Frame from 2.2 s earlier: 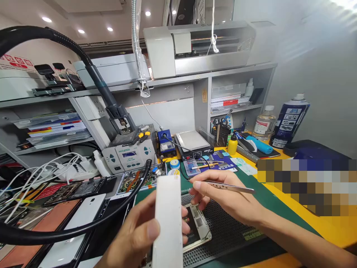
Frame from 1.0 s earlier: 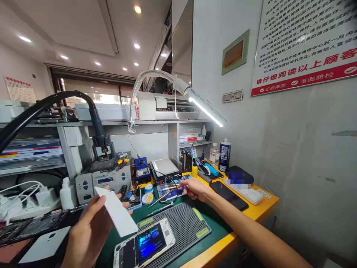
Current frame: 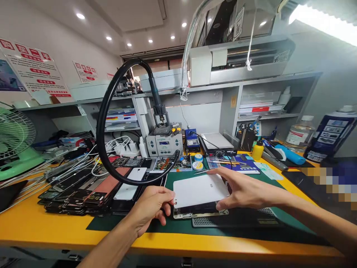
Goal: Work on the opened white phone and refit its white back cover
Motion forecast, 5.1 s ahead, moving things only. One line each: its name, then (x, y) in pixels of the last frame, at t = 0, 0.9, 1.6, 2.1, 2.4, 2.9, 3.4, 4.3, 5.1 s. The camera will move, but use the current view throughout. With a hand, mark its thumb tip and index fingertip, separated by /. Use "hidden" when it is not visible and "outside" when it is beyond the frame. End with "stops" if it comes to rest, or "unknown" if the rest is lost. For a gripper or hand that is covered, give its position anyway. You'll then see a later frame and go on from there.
white phone back cover: (201, 190) (200, 198) (200, 198) (199, 199) (199, 199) (199, 199) (199, 200) (199, 191) (203, 190)
opened white phone: (201, 209) (201, 209) (201, 209) (198, 201) (198, 200) (198, 200) (199, 201) (198, 193) (203, 192)
left hand: (179, 193)/(176, 200) (171, 197)/(171, 204) (169, 214)/(181, 209) (169, 214)/(184, 210) (168, 214)/(184, 210) (169, 213)/(184, 210) (175, 217)/(192, 207) (180, 201)/(191, 195) (181, 198)/(191, 193)
right hand: (220, 208)/(208, 175) (216, 212)/(205, 195) (217, 214)/(203, 196) (217, 215)/(204, 196) (217, 216)/(204, 196) (219, 218)/(204, 194) (221, 218)/(205, 196) (209, 198)/(200, 192) (219, 198)/(212, 191)

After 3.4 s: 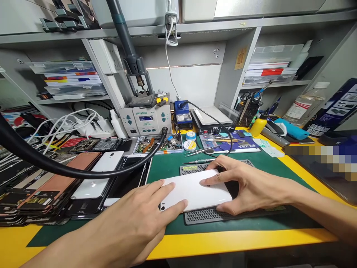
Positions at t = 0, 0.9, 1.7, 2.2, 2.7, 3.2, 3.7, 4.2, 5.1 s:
white phone back cover: (195, 191) (195, 183) (201, 181) (199, 182) (203, 181) (198, 178) (200, 193) (201, 200) (205, 200)
opened white phone: (195, 195) (195, 188) (201, 187) (199, 187) (203, 185) (198, 175) (199, 190) (201, 197) (205, 196)
left hand: (162, 218)/(186, 202) (169, 199)/(185, 189) (170, 196)/(185, 188) (166, 194)/(179, 184) (159, 201)/(181, 187) (167, 182)/(158, 149) (181, 203)/(189, 191) (179, 208)/(194, 200) (187, 206)/(205, 198)
right hand: (224, 212)/(201, 186) (209, 191)/(197, 185) (223, 190)/(214, 182) (228, 200)/(217, 170) (226, 173)/(229, 201) (234, 185)/(219, 186) unknown

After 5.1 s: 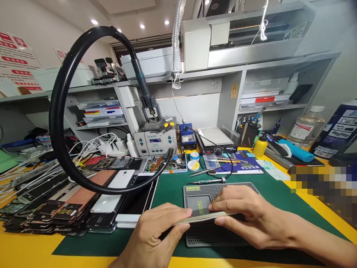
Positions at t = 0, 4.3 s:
white phone back cover: (201, 219) (231, 229)
opened white phone: (201, 216) (231, 225)
left hand: (184, 223)/(199, 216) (236, 235)/(239, 225)
right hand: (219, 221)/(209, 215) (249, 245)/(232, 225)

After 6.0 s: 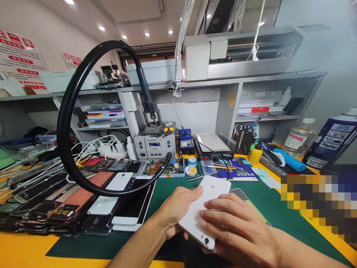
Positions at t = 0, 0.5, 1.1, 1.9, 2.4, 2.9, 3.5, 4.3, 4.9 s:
white phone back cover: (205, 210) (206, 208) (200, 202) (189, 195) (186, 195) (182, 192) (178, 180) (189, 176) (205, 200)
opened white phone: (205, 212) (206, 211) (200, 205) (188, 197) (185, 197) (181, 194) (178, 182) (189, 177) (205, 200)
left hand: (206, 187)/(208, 210) (204, 189)/(205, 212) (202, 189)/(205, 209) (198, 188)/(197, 201) (193, 190)/(196, 205) (192, 190)/(195, 202) (190, 179)/(194, 198) (179, 175)/(176, 167) (209, 195)/(207, 194)
right hand: (211, 242)/(200, 223) (219, 233)/(210, 217) (209, 225)/(201, 212) (209, 215)/(201, 207) (208, 215)/(202, 209) (207, 214)/(200, 206) (214, 197)/(217, 215) (219, 179)/(224, 195) (230, 182)/(232, 203)

